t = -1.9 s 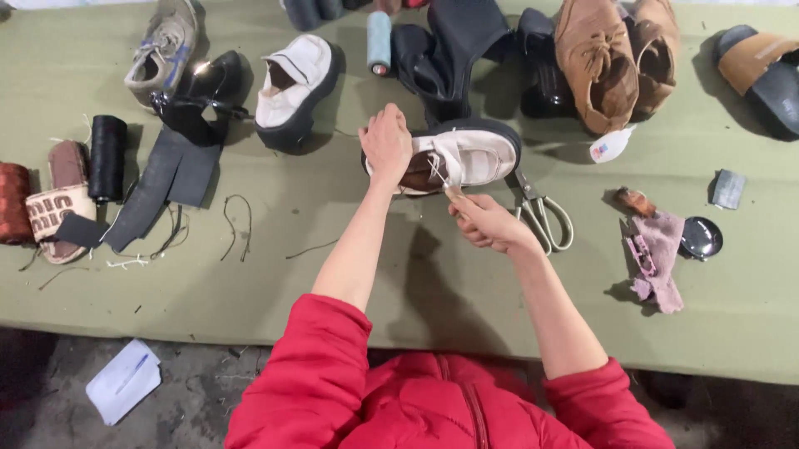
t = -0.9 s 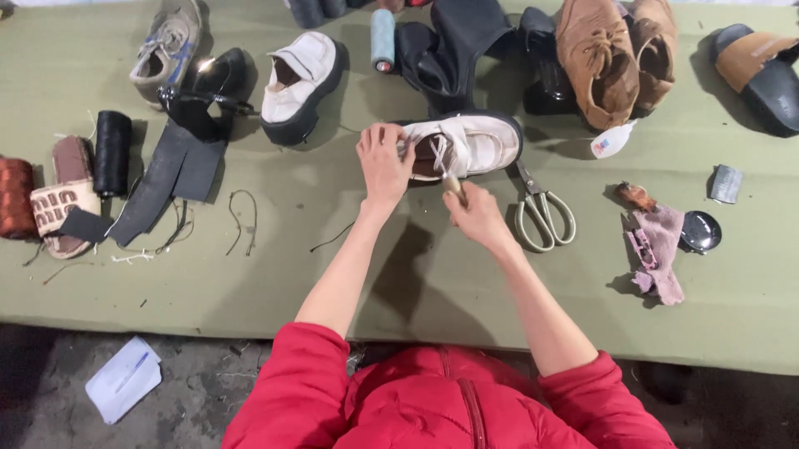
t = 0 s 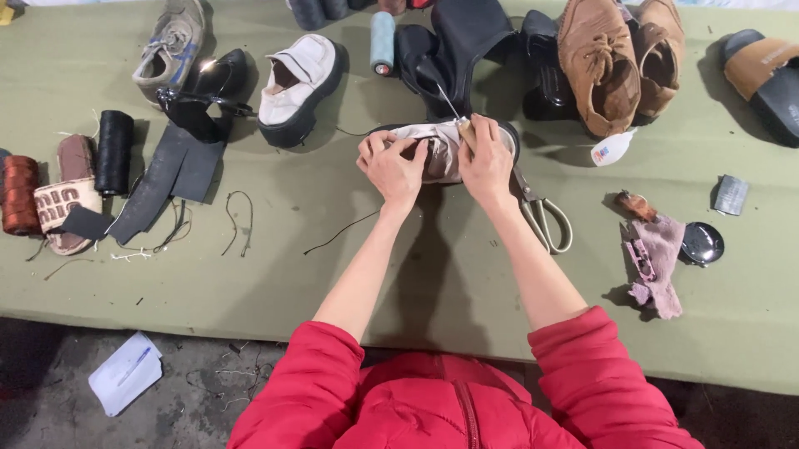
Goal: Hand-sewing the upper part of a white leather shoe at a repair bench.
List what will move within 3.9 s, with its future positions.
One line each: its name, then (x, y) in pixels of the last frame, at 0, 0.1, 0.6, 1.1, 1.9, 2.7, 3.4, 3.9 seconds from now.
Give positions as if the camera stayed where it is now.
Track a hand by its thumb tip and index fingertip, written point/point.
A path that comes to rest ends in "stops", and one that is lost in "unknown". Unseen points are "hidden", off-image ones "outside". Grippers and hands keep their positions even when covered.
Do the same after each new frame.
wooden-handled awl: (463, 126) (463, 125) (465, 125) (465, 125) (463, 127) (462, 129) (543, 175) (570, 207)
right hand: (465, 143)/(471, 122) (465, 144)/(470, 122) (464, 144)/(470, 121) (463, 144)/(471, 122) (464, 145)/(471, 123) (464, 146)/(470, 126) (541, 192)/(549, 181) (426, 165)/(426, 158)

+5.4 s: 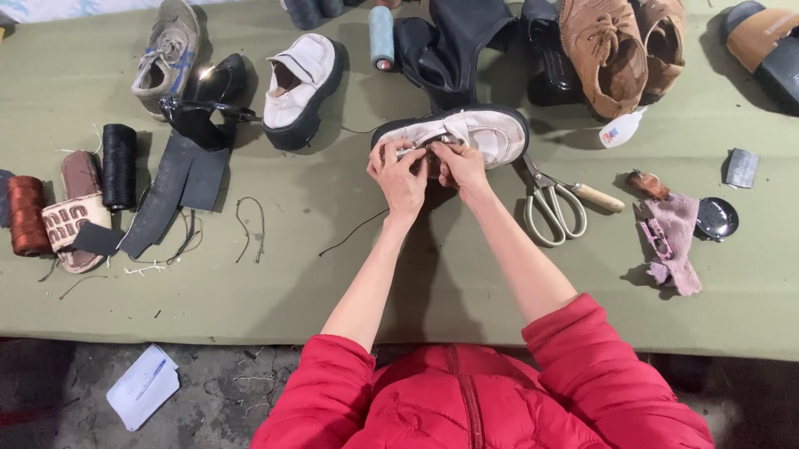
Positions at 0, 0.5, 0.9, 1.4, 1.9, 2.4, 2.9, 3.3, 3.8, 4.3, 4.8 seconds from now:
long black sewing thread: (356, 229) (353, 231) (353, 228) (342, 239) (349, 232) (341, 242) (351, 232) (351, 232) (350, 234) (353, 233) (398, 195)
left hand: (426, 158)/(424, 156) (424, 148)/(422, 147) (427, 144)/(426, 150) (417, 145)/(420, 145) (424, 147)/(424, 150) (408, 148)/(412, 148) (428, 146)/(424, 147) (422, 144)/(419, 142) stops

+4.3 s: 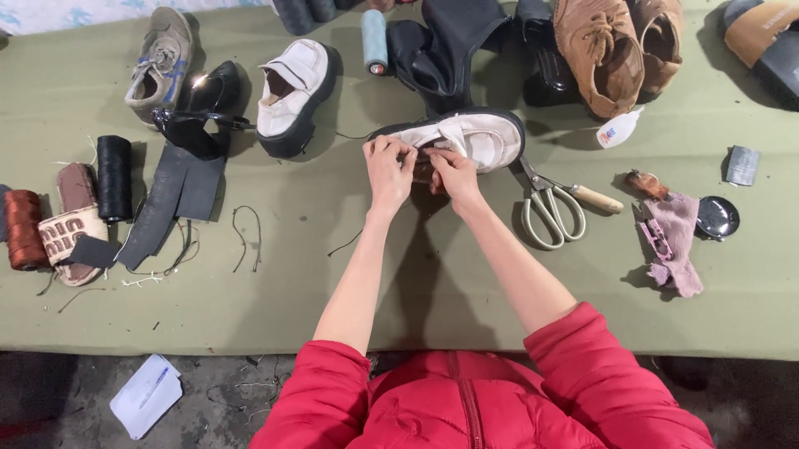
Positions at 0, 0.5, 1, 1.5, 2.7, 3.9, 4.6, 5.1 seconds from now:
white leather loafer with black sole: (448, 141) (448, 144) (447, 145) (447, 145) (445, 154) (445, 163) stops
long black sewing thread: (350, 241) (394, 202) (386, 210) (406, 191) (417, 272) stops
left hand: (414, 155)/(411, 158) (414, 156)/(407, 162) (392, 143)/(404, 138) (386, 187)/(389, 195) (400, 107)/(401, 124) (371, 93)/(381, 102) (408, 155)/(404, 156) (404, 118)/(407, 121)
right hand: (434, 155)/(429, 148) (428, 161)/(419, 151) (426, 161)/(415, 152) (430, 162)/(418, 153) (431, 167)/(419, 169) (431, 182)/(417, 186) (431, 182)/(417, 192) (433, 182)/(419, 183)

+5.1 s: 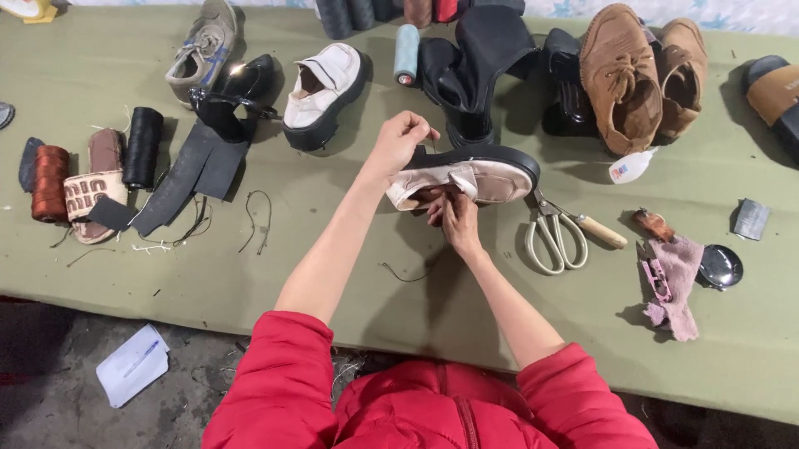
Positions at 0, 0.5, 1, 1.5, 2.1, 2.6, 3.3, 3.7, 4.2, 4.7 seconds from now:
long black sewing thread: (417, 278) (418, 279) (417, 277) (416, 279) (424, 275) (428, 276) (432, 269) (446, 265) stops
left hand: (426, 128)/(429, 131) (425, 118)/(429, 121) (416, 112)/(416, 117) (383, 132)/(383, 128) (281, 96)/(275, 93) (378, 123)/(378, 104) (418, 139)/(412, 156) (414, 147)/(415, 159) (393, 151)/(400, 141) (422, 170)/(422, 170)
right hand: (445, 193)/(432, 192) (445, 193)/(430, 196) (447, 194)/(433, 192) (443, 194)/(432, 213) (443, 192)/(432, 202) (452, 195)/(448, 205) (455, 194)/(443, 201) (471, 220)/(477, 220) (437, 184)/(441, 155) (439, 184)/(443, 160)

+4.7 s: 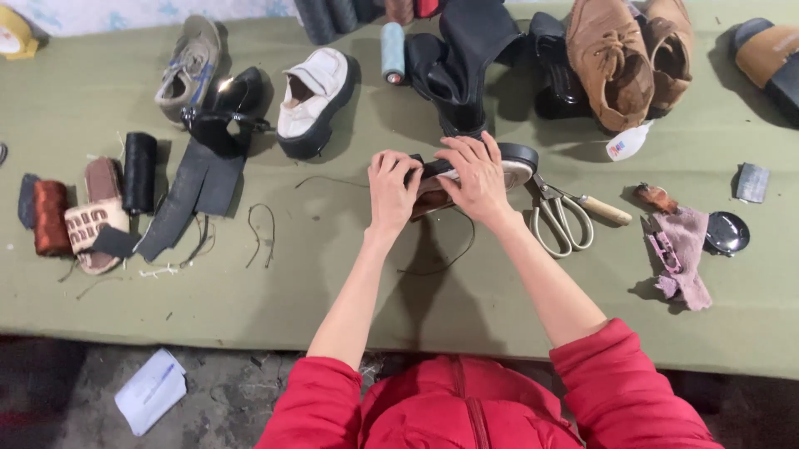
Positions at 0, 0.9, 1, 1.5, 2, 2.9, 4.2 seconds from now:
wooden-handled awl: (595, 207) (595, 207) (595, 207) (595, 207) (595, 207) (568, 205) (462, 155)
left hand: (419, 170)/(419, 170) (418, 172)/(414, 170) (416, 174)/(413, 169) (419, 174)/(414, 171) (419, 175)/(416, 172) (417, 160)/(414, 158) (288, 181)/(279, 165)
right hand: (438, 181)/(439, 157) (435, 182)/(438, 159) (435, 184)/(437, 160) (436, 186)/(437, 162) (489, 161)/(484, 141) (570, 214)/(575, 199) (446, 159)/(455, 142)

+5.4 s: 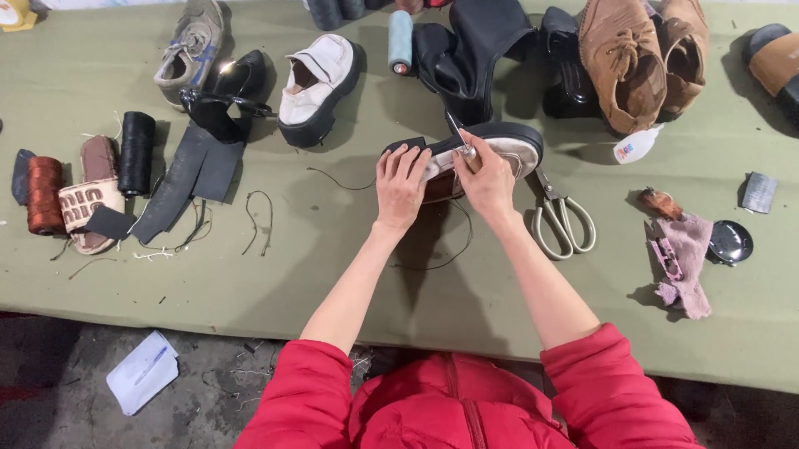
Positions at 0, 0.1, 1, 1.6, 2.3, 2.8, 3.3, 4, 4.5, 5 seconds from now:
white leather loafer with black sole: (462, 160) (460, 160) (465, 157) (468, 158) (469, 161) (467, 157) (462, 162) (462, 173) stops
wooden-handled awl: (468, 152) (467, 152) (453, 174) (450, 171) (444, 173) (446, 179) (438, 208) (444, 206) (453, 167) (445, 162)
left hand: (423, 166)/(427, 151) (423, 165)/(427, 149) (427, 140)/(427, 138) (427, 143)/(425, 139) (426, 153)/(427, 145) (424, 152)/(424, 146) (417, 185)/(416, 178) (418, 186)/(421, 159) (418, 176)/(421, 169) (420, 177)/(418, 173)
right hand: (453, 156)/(459, 136) (453, 155)/(459, 132) (452, 182)/(452, 165) (446, 178)/(449, 164) (443, 172)/(443, 166) (444, 178)/(447, 165) (432, 216)/(443, 209) (437, 213)/(448, 205) (435, 191)/(443, 176) (437, 176)/(448, 172)

